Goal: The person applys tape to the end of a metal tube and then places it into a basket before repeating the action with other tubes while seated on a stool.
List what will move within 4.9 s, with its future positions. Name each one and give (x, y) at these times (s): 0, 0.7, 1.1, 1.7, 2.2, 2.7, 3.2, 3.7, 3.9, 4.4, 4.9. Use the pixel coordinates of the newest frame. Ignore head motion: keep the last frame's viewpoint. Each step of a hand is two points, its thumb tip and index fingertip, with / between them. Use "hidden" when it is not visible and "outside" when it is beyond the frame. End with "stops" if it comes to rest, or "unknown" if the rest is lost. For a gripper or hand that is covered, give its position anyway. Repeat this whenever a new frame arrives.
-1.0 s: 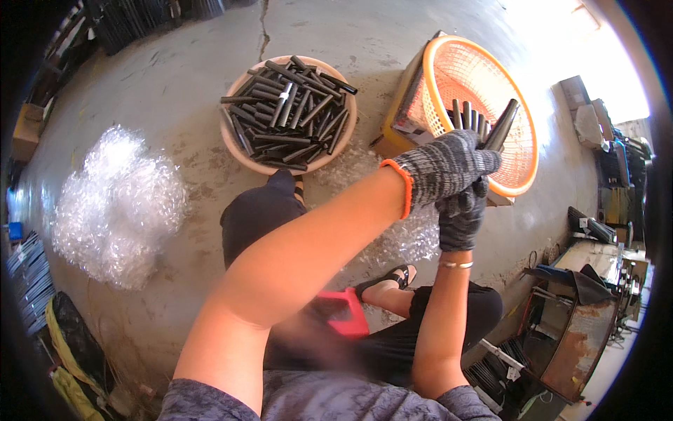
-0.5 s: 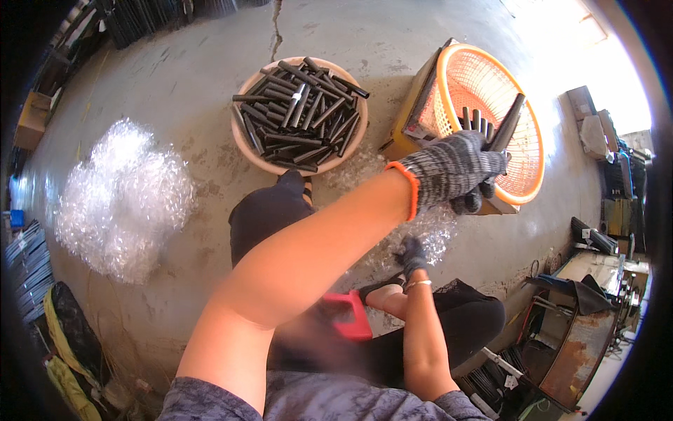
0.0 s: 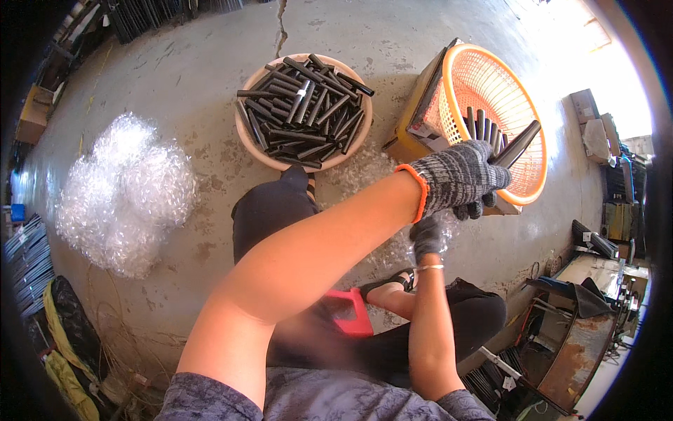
black metal tube: (513, 149) (515, 154) (474, 65) (467, 75) (446, 55) (465, 71) (441, 54) (382, 127) (366, 148) (339, 182) hidden
left hand: (505, 176)/(494, 180) (499, 185)/(491, 176) (489, 111)/(482, 114) (482, 117)/(473, 123) (474, 98)/(471, 109) (482, 113)/(475, 117) (470, 97)/(469, 108) (426, 196)/(420, 193) (426, 191)/(422, 189) (464, 189)/(461, 184) (464, 184)/(461, 180)
right hand: (415, 216)/(423, 205) (486, 188)/(485, 175) (413, 224)/(415, 218) (446, 173)/(432, 158) (417, 204)/(423, 195) (404, 223)/(401, 226) (433, 185)/(451, 167) (428, 240)/(427, 226) (410, 246)/(410, 232) (351, 208)/(343, 212) (324, 185)/(324, 187)

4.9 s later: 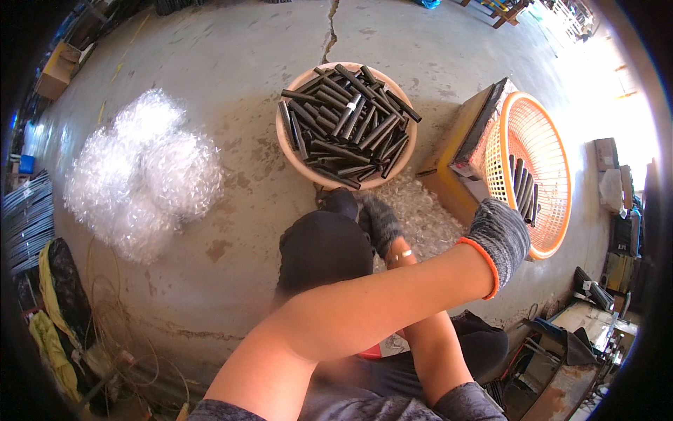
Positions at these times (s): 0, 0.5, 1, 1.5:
left hand: (508, 242)/(506, 237) (493, 230)/(493, 218) (485, 239)/(489, 220) (491, 232)/(491, 226)
right hand: (365, 204)/(364, 206) (472, 272)/(484, 268) (524, 280)/(529, 273) (524, 218)/(533, 211)

